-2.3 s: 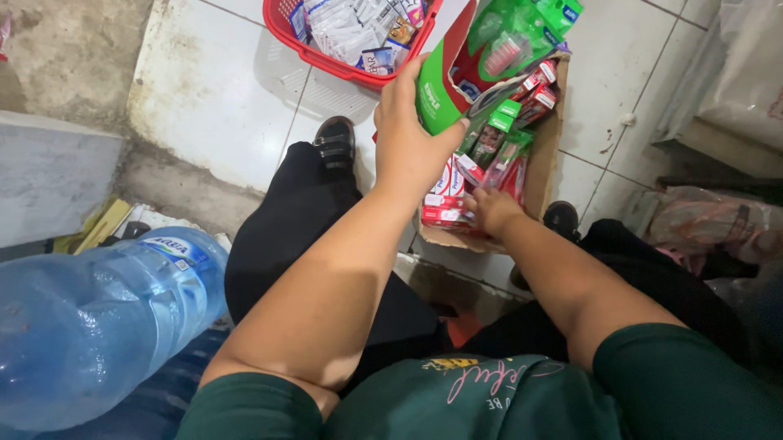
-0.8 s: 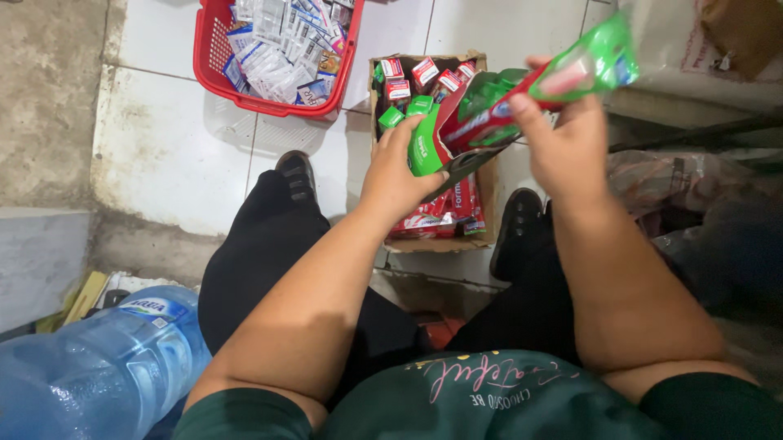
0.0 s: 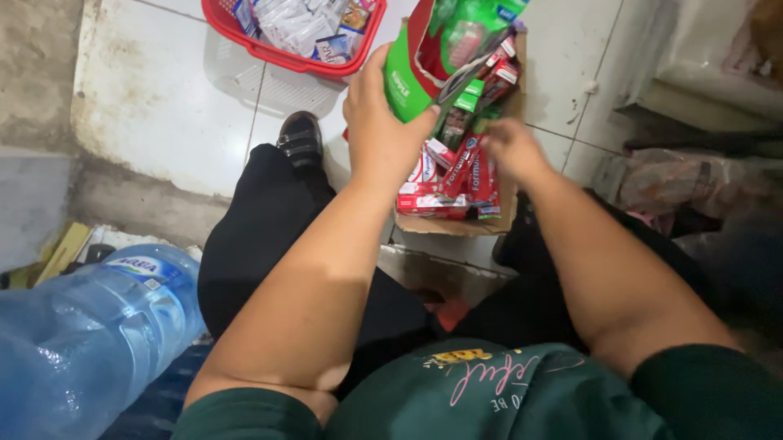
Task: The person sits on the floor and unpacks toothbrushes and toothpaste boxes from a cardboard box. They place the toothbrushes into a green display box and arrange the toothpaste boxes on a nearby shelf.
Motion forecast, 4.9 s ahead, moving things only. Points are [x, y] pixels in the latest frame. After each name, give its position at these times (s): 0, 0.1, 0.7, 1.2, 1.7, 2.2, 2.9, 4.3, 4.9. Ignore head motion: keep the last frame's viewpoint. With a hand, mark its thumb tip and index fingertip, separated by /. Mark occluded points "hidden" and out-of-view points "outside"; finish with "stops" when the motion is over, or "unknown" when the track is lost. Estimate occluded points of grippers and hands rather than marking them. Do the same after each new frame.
green Formula display box: [428, 67] [430, 67] [425, 59] [465, 88] [469, 104] [487, 125] [486, 125] [446, 53] [414, 30]
red-green toothbrush pack, pink head: [470, 43] [469, 41] [464, 28] hidden hidden hidden hidden hidden hidden
red-green toothbrush pack, yellow head: [465, 161] [465, 161] [490, 134] [691, 66] [649, 64] [534, 122] [573, 113] [455, 21] [414, 2]
red-blue toothbrush pack: [480, 181] [480, 181] [480, 181] [480, 181] [480, 181] [480, 181] [480, 181] [484, 157] [528, 81]
left hand: [434, 113]/[390, 44] [434, 111]/[387, 42] [436, 102]/[381, 36] [459, 137]/[431, 63] [463, 152]/[440, 81] [460, 173]/[462, 96] [458, 170]/[456, 93] [445, 110]/[396, 37] [425, 85]/[366, 31]
right hand: [484, 140]/[492, 124] [468, 154]/[467, 144] [503, 127]/[503, 131] [673, 75]/[684, 68] [560, 96]/[572, 81] [529, 125]/[554, 86] [637, 92]/[672, 87] [474, 192]/[473, 184] [537, 136]/[548, 89]

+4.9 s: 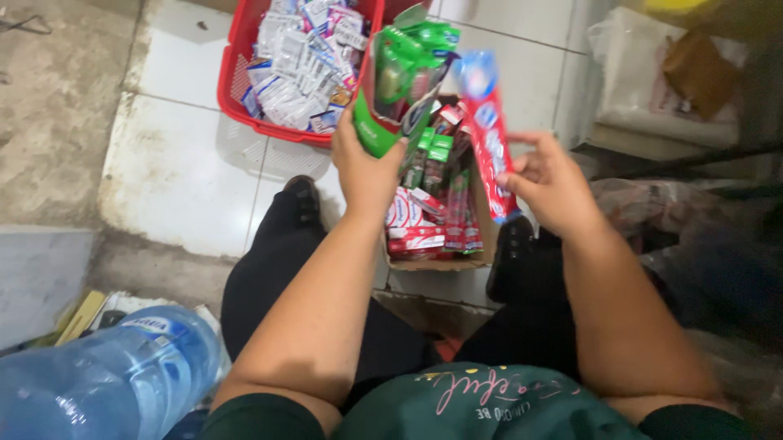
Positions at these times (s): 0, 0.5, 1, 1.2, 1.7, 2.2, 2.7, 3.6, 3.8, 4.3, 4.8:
green Formula display box: [391, 103] [441, 166] [447, 175] [447, 164] [443, 156] [443, 155] [411, 134] [401, 125] [432, 137] [455, 152] [463, 156]
red-green toothbrush pack, yellow head: [390, 83] [450, 139] hidden hidden hidden [458, 142] [409, 101] [400, 92] [439, 107] hidden hidden
red-blue toothbrush pack: [489, 137] [569, 114] [579, 118] [555, 111] [480, 124] [472, 166] [442, 104] [432, 98] [469, 116] [509, 132] [510, 151]
red-green toothbrush pack: [456, 214] [456, 214] [456, 214] [456, 214] [456, 214] [456, 214] [452, 209] [526, 138] [622, 118] [548, 131] [506, 126]
left hand: [404, 144]/[352, 105] [435, 198]/[405, 147] [439, 208]/[415, 152] [443, 206]/[413, 152] [442, 196]/[411, 143] [439, 197]/[414, 143] [418, 165]/[369, 120] [415, 160]/[365, 119] [436, 174]/[395, 126] [445, 194]/[425, 138] [451, 195]/[432, 138]
right hand: [502, 181]/[506, 142] [498, 164]/[503, 147] [489, 153]/[490, 151] [483, 156]/[488, 154] [477, 161]/[536, 110] [488, 165]/[494, 153] [438, 231]/[442, 214] [518, 167]/[525, 142] [591, 129]/[614, 114] [498, 149]/[533, 113] [514, 147]/[548, 102]

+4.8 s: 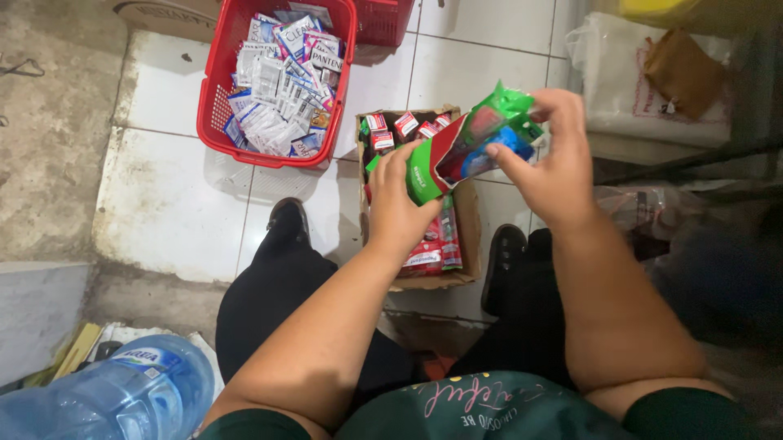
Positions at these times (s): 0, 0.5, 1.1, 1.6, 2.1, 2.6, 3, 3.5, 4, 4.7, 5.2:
green Formula display box: [448, 159] [435, 159] [370, 129] [366, 134] [412, 150] [454, 166] [566, 217] outside outside outside outside
red-blue toothbrush pack: [494, 152] [466, 166] [425, 102] [421, 101] [483, 116] [527, 144] [603, 173] outside outside outside outside
red-green toothbrush pack: [483, 128] [463, 140] [385, 97] [386, 95] [441, 107] hidden hidden hidden hidden hidden hidden
red-green toothbrush pack: [449, 236] [449, 236] [450, 217] [462, 212] [575, 134] [493, 140] hidden hidden hidden hidden hidden
left hand: [439, 198]/[416, 142] [430, 199]/[403, 146] [393, 164]/[335, 119] [392, 166]/[338, 124] [427, 182]/[385, 128] [450, 203]/[420, 143] [517, 234]/[505, 147] [713, 350]/[746, 198] outside outside outside
right hand: [495, 148]/[524, 102] [473, 155]/[470, 135] [430, 231]/[437, 203] [465, 216]/[471, 180] [600, 142]/[614, 128] [530, 166]/[583, 100] [613, 253]/outside outside outside outside outside

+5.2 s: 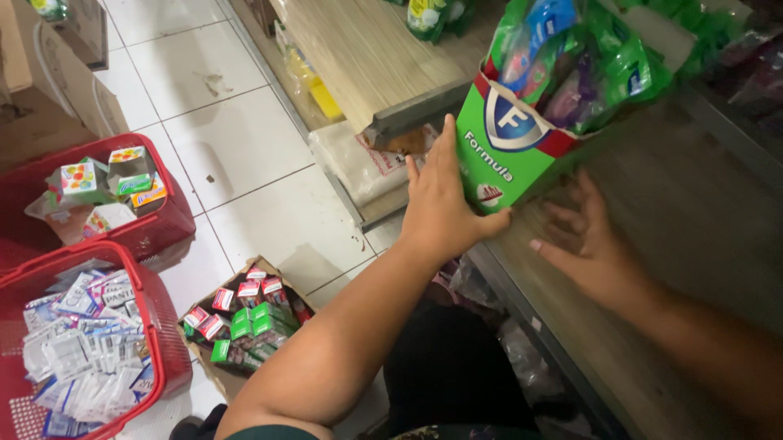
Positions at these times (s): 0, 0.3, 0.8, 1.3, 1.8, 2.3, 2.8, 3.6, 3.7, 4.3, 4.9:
green Formula display box: [520, 134] [501, 128] stops
green Closeup toothpaste box: hidden hidden [163, 370] [248, 337] [230, 321] [224, 365] outside [548, 224] [547, 223] [523, 212] hidden
left hand: [507, 217]/[440, 116] [428, 248]/[328, 170] [110, 372]/outside [108, 388]/[14, 387] [135, 358]/[47, 349] [255, 398]/[193, 350] outside/[430, 362] [508, 351]/[512, 261] [510, 350]/[511, 259] [474, 357]/[451, 268] [95, 411]/[99, 421]
right hand: [540, 248]/[585, 171] [513, 269]/[522, 205] [290, 346]/[276, 329] [287, 346]/[267, 322] [268, 306]/[272, 287] [357, 249]/[352, 219] [563, 387]/[519, 361] [578, 243]/[559, 219] [575, 241]/[554, 218] [566, 233]/[538, 207] [296, 350]/[275, 346]

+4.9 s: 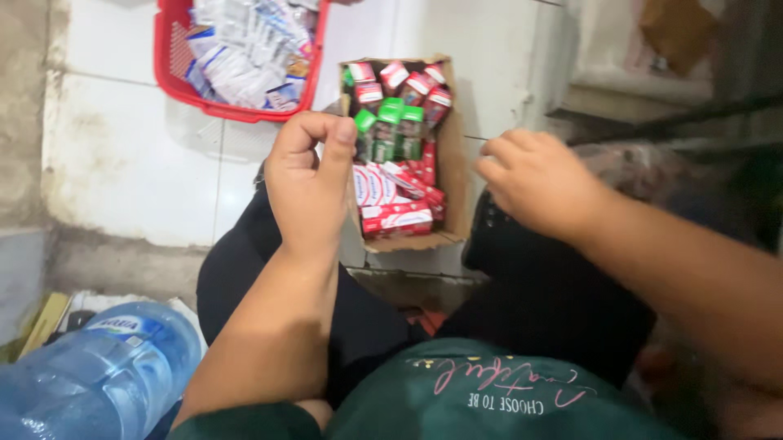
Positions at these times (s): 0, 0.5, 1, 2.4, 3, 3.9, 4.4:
green Closeup toothpaste box: [411, 132] [420, 125] [446, 100] outside outside hidden hidden
green Closeup toothpaste box: [385, 134] [385, 134] [385, 134] [385, 134] [385, 134] [425, 140] [429, 130]
left hand: [346, 120]/[341, 131] [265, 128]/[247, 104] [374, 106]/[347, 65] outside outside [327, 216]/[311, 173] [326, 207]/[316, 165]
right hand: [497, 188]/[483, 169] [405, 159]/[406, 129] [507, 97]/[527, 76] outside outside [438, 162]/[433, 126] [450, 129]/[464, 111]

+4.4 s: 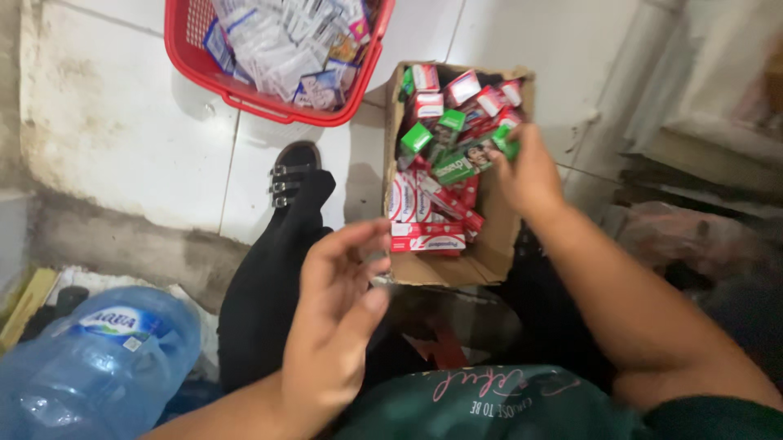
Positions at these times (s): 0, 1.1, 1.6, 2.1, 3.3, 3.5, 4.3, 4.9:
green Closeup toothpaste box: [475, 156] outside outside outside hidden hidden outside hidden
green Closeup toothpaste box: [414, 144] [414, 144] [414, 144] [414, 144] [412, 165] [428, 188] outside outside
left hand: [379, 298]/[367, 233] outside outside outside [350, 363]/[341, 301] [367, 339]/[361, 285] outside outside
right hand: [498, 158]/[518, 141] outside outside outside [435, 180]/[410, 146] [440, 192]/[430, 177] outside outside

